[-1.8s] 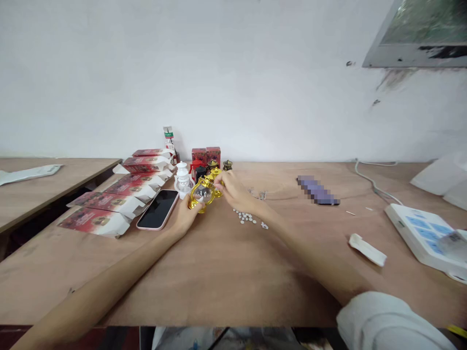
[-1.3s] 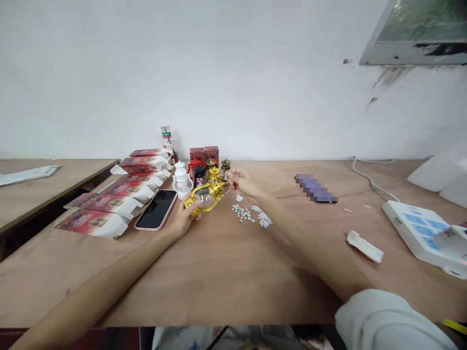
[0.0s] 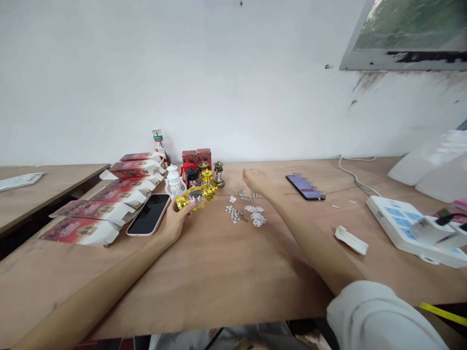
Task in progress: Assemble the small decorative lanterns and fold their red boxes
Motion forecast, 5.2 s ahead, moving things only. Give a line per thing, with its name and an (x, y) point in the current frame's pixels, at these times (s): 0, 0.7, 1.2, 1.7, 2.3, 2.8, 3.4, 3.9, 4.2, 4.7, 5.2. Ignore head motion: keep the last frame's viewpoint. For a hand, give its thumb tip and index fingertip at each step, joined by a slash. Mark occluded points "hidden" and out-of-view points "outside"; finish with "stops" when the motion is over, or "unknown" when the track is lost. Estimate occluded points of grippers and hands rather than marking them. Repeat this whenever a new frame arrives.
gold lantern: (195, 196) (190, 210) (198, 213) (198, 213) (193, 211) (196, 211) (199, 211) stops
left hand: (195, 203)/(188, 200) (205, 214)/(189, 200) (202, 215)/(199, 203) (205, 218)/(202, 203) (202, 214)/(197, 201) (203, 214)/(199, 201) (202, 215)/(201, 202) stops
right hand: (245, 178)/(244, 179) (232, 186)/(231, 190) (203, 206)/(203, 210) (203, 210)/(202, 213) (199, 215)/(199, 214) (201, 212)/(203, 212) (236, 197)/(231, 198) (205, 207)/(203, 210) (203, 212)/(203, 213) (205, 207)/(210, 207) (249, 213)/(253, 205)

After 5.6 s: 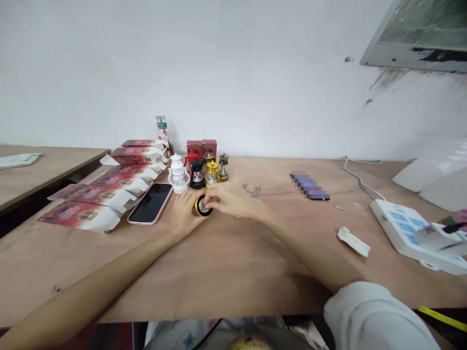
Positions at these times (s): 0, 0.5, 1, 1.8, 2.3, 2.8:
left hand: (208, 207)/(206, 195) (208, 208)/(206, 197) (208, 207)/(205, 194) (205, 205)/(203, 194) (209, 210)/(219, 208) (209, 209)/(219, 211)
right hand: (207, 206)/(205, 207) (205, 208)/(206, 208) (204, 206)/(205, 208) (210, 193)/(217, 192) (216, 224)/(206, 230) (225, 214)/(223, 224)

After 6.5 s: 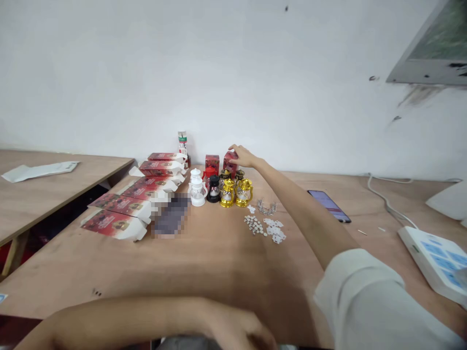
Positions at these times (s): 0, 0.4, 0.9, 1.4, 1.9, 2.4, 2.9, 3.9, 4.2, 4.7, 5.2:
red lantern box: (231, 161) (286, 159) (238, 223) (233, 223) (231, 221) (208, 200) (204, 202) (266, 157) (269, 153) (267, 157) (260, 160)
black lantern: hidden hidden hidden hidden (255, 214) (291, 179) (237, 212) stops
left hand: outside (223, 220)/(213, 197) (222, 218)/(222, 218) (218, 217)/(218, 214) (218, 218)/(217, 216) (193, 205)/(209, 209) (195, 203)/(219, 211) (239, 164)/(234, 158) (231, 170)/(237, 160) (229, 160)/(230, 155) (228, 165)/(225, 150)
right hand: (231, 161)/(229, 150) (297, 166)/(303, 154) (268, 225)/(260, 210) (256, 228)/(255, 236) (267, 214)/(265, 218) (312, 149)/(311, 152) (239, 194)/(239, 199) (259, 142)/(246, 144) (255, 144)/(250, 143) (256, 142)/(244, 143) (263, 139)/(246, 140)

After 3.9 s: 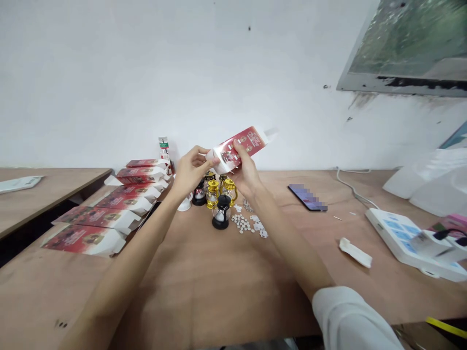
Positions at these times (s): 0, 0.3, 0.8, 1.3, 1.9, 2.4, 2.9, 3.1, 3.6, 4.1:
red lantern box: (238, 149) (239, 144) (238, 148) (232, 152) (230, 151) (217, 176) (127, 175) (122, 185) (124, 185) (127, 186)
left hand: (218, 162)/(213, 157) (211, 169)/(216, 159) (208, 159)/(209, 154) (208, 163)/(203, 150) (224, 181)/(222, 155) (225, 184)/(245, 169) (141, 184)/(145, 164) (134, 193)/(140, 176) (131, 193)/(143, 173) (150, 193)/(142, 162)

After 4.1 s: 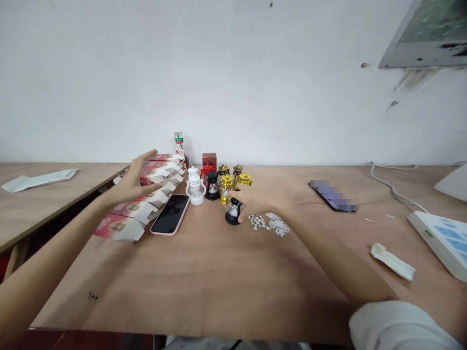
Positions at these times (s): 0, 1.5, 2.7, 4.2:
black lantern: (234, 211) (231, 226) (231, 227) (207, 216)
left hand: (166, 185)/(158, 155) (233, 242)/(227, 222) (233, 243)/(228, 222) (217, 219)/(211, 207)
right hand: (240, 220)/(225, 201) (255, 207)/(255, 219) (252, 209)/(253, 221) (268, 200)/(266, 201)

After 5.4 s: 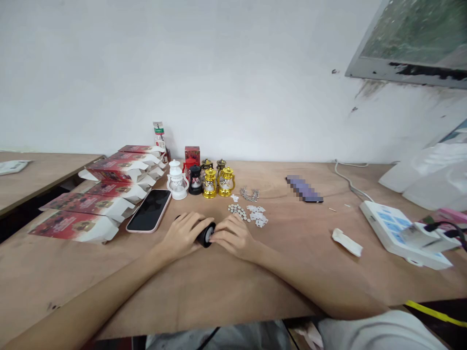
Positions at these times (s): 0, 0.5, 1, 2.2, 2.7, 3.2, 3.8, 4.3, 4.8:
right hand: (213, 238)/(210, 239) (233, 202)/(230, 207) (239, 196)/(232, 196) (213, 235)/(213, 237) (230, 210)/(229, 215) (248, 201)/(245, 200) (212, 237)/(214, 239) (214, 236)/(215, 240) (220, 226)/(216, 229)

